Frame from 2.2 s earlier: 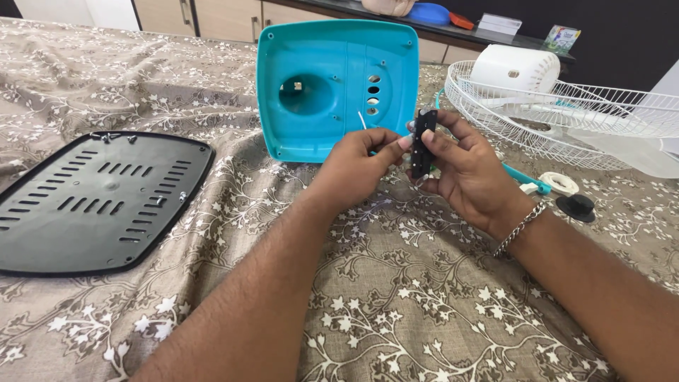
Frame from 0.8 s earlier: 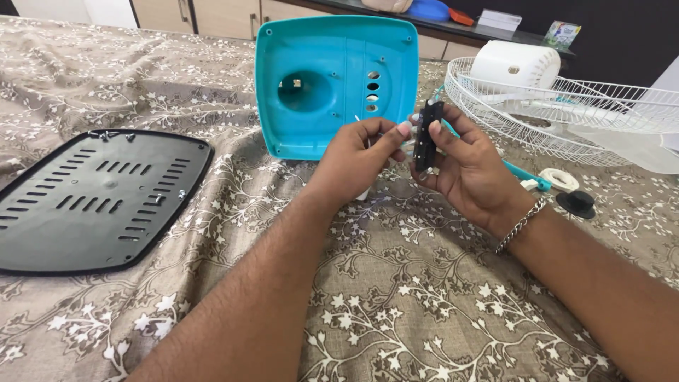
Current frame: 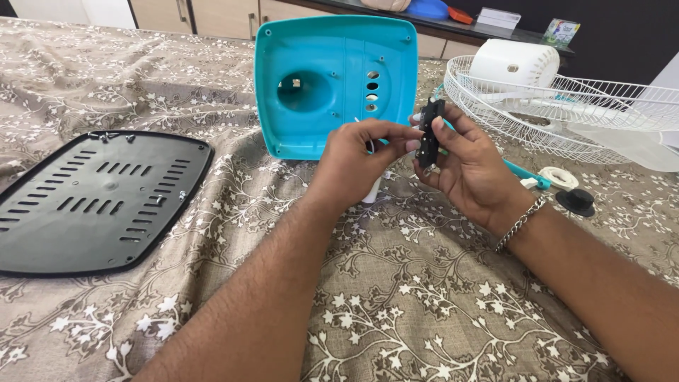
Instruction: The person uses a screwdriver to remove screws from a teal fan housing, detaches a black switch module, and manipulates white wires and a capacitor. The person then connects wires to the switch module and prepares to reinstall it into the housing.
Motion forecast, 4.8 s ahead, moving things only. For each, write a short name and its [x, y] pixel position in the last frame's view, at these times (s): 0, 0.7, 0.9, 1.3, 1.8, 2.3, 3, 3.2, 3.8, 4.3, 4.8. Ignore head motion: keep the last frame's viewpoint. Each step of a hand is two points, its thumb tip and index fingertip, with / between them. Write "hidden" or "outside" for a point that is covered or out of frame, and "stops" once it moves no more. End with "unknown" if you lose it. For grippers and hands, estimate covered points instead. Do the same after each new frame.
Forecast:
white capacitor with wires: [371, 192] [373, 192] [373, 195] [371, 196] [371, 197] [368, 191] [372, 192] [370, 194] [371, 120] stops
left hand: [414, 147]/[418, 135] [418, 143]/[415, 142] [418, 144]/[412, 145] [417, 142]/[412, 147] [418, 139]/[413, 145] [411, 131]/[412, 139] [413, 143]/[410, 137] [412, 145]/[412, 139] [412, 147]/[408, 147] [414, 156]/[409, 146] [411, 152]/[409, 133]

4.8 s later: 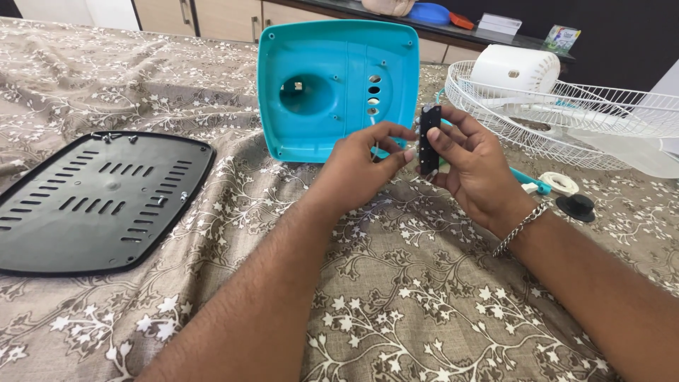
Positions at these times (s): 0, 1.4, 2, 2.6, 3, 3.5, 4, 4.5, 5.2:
white capacitor with wires: [373, 124] hidden [394, 156] [394, 157] [397, 159] hidden hidden hidden hidden
left hand: [413, 158]/[412, 139] [412, 144]/[403, 147] [415, 155]/[400, 158] [415, 156]/[400, 158] [414, 159]/[401, 160] [422, 165]/[406, 148] [407, 148]/[400, 143] [414, 156]/[401, 152] [414, 157]/[400, 154]

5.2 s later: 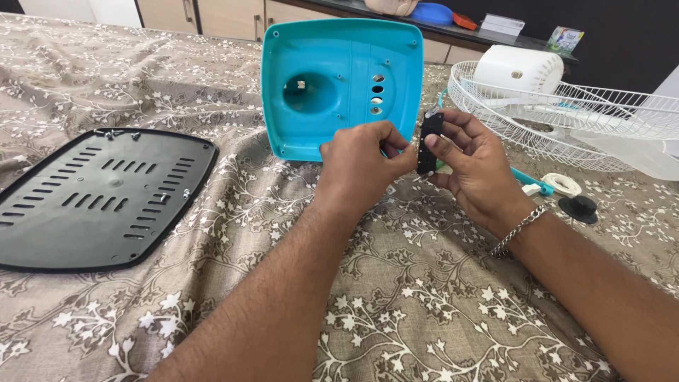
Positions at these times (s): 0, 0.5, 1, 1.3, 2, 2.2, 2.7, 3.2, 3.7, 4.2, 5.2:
white capacitor with wires: hidden hidden [391, 192] [391, 192] [380, 201] [380, 201] [382, 201] [381, 202] [380, 203] [378, 204] [374, 196]
left hand: [415, 156]/[401, 152] [414, 157]/[400, 155] [416, 156]/[402, 151] [417, 156]/[402, 151] [414, 158]/[411, 134] [413, 156]/[411, 138] [414, 155]/[410, 137] [416, 154]/[411, 135] [416, 156]/[413, 140] [416, 158]/[407, 151] [419, 143]/[419, 145]

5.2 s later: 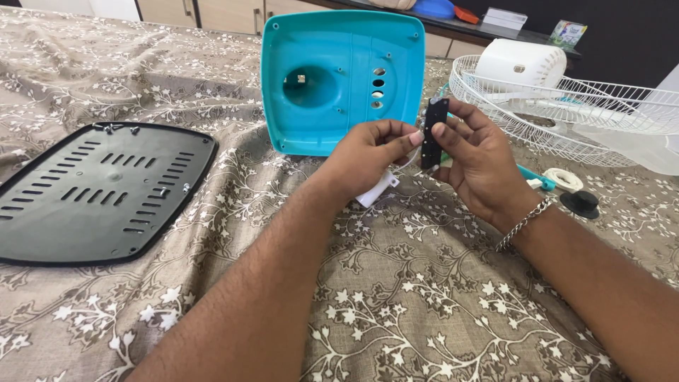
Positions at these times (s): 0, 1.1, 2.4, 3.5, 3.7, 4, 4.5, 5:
white capacitor with wires: [375, 190] [377, 193] [375, 191] [364, 195] [366, 194] [361, 200] [363, 199] hidden
left hand: [420, 137]/[420, 139] [417, 148]/[409, 127] [416, 150]/[407, 141] [410, 148]/[407, 145] [414, 147]/[413, 144] stops
right hand: [443, 128]/[442, 107] [441, 125]/[433, 120] stops

